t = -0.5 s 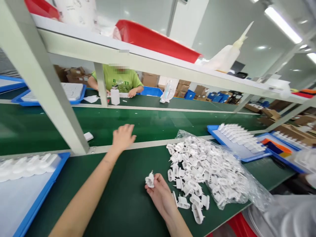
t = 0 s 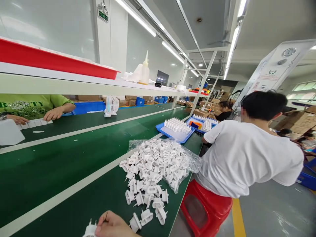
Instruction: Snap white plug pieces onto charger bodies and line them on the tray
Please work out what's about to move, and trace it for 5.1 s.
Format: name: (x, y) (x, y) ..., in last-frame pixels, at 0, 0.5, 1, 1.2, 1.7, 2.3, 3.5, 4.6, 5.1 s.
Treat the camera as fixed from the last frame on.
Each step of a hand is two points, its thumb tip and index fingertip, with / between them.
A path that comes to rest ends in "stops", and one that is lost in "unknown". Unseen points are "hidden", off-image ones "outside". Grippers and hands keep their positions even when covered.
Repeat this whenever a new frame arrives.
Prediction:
white plug piece: (90, 230) (92, 231) (101, 218) (122, 193) (105, 202) (100, 208) (77, 229) hidden hidden
white charger body: outside (47, 230) (103, 204) (100, 208) (95, 213) (91, 219) outside hidden hidden
right hand: outside/(98, 222) outside/(93, 219) (108, 222)/(108, 210) (123, 196)/(125, 189) (108, 201)/(108, 197) (104, 206)/(100, 204) outside/(79, 222) outside outside

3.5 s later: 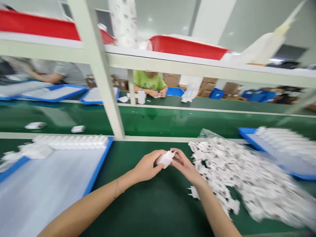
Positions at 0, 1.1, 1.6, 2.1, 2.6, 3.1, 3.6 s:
white charger body: (78, 129) (78, 129) (108, 137) (148, 146) (180, 164) (178, 165) (178, 166)
white plug piece: (194, 192) (194, 192) (194, 192) (193, 187) (192, 182) (193, 165) (180, 163)
left hand: (163, 164)/(166, 151) (80, 126)/(77, 124) unknown
right hand: (173, 163)/(171, 153) (159, 178)/(154, 178) (160, 173)/(156, 173) (191, 179)/(185, 178) (196, 181)/(191, 180) (196, 162)/(194, 161) (183, 163)/(180, 160)

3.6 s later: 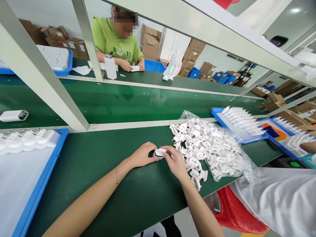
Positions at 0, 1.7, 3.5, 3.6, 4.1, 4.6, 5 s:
white charger body: (158, 155) (157, 163) hidden hidden hidden hidden hidden
white plug piece: (161, 151) (158, 157) hidden hidden hidden hidden hidden
white charger body: (14, 116) (14, 116) (113, 111) (122, 114) (156, 154) (152, 156) (151, 151)
white plug piece: hidden hidden hidden hidden (171, 151) (169, 147) (164, 147)
left hand: (159, 159)/(158, 155) (156, 165)/(156, 160) (113, 114)/(110, 111) (121, 114)/(120, 112) (154, 156)/(158, 151) (153, 155)/(158, 153) (153, 153)/(155, 147)
right hand: (164, 151)/(161, 149) (160, 162)/(156, 154) (204, 149)/(199, 146) (194, 153)/(190, 148) (174, 155)/(170, 150) (170, 148)/(168, 146) (164, 147)/(164, 147)

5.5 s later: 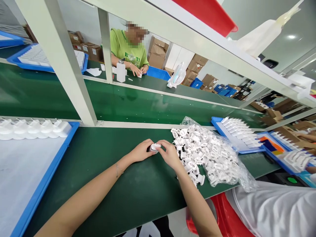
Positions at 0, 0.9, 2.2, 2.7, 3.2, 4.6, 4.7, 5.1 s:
handful of white plug pieces: hidden outside outside outside outside (156, 106) (171, 107) (197, 144)
right hand: (158, 147)/(156, 146) (159, 151)/(156, 147) (133, 166)/(127, 169) (134, 164)/(130, 166) (138, 154)/(134, 153) (136, 155)/(133, 156) (131, 161)/(129, 158) (137, 159)/(133, 154)

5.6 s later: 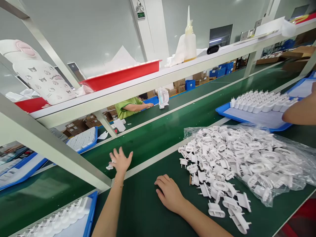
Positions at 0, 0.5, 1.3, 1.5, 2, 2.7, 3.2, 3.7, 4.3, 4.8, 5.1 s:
handful of white plug pieces: (111, 165) (126, 153) (150, 157) (167, 162) hidden hidden hidden hidden hidden hidden hidden
white plug piece: hidden hidden hidden (141, 148) (147, 145) hidden hidden hidden hidden hidden hidden
white plug piece: hidden hidden hidden hidden (170, 143) (178, 138) (178, 130) hidden hidden hidden hidden
white plug piece: (82, 188) (82, 188) (82, 188) (82, 188) (82, 188) (82, 188) (82, 188) (155, 150) hidden hidden hidden
left hand: (132, 151)/(122, 147) (131, 153)/(126, 151) (147, 150)/(149, 151) (167, 152)/(169, 150) (149, 145)/(146, 141) (177, 140)/(174, 131) (182, 132)/(183, 132) (159, 146)/(155, 144) (172, 133)/(176, 130) (136, 161)/(140, 161) (141, 161)/(145, 162)
right hand: (160, 190)/(155, 186) (157, 190)/(154, 186) (158, 192)/(155, 192) (157, 197)/(155, 197) (156, 199)/(155, 199) (154, 201)/(154, 195) (151, 201)/(151, 196) (152, 203)/(153, 196) (154, 204)/(153, 198) (159, 202)/(155, 204) (159, 201)/(156, 204)

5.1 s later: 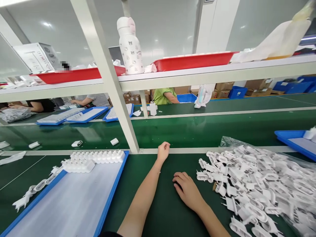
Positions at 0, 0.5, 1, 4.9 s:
white charger body: (115, 142) (115, 142) (115, 142) (159, 179)
left hand: (168, 145)/(170, 146) (170, 149)/(173, 149) (171, 150)/(174, 151) (185, 166)/(181, 152)

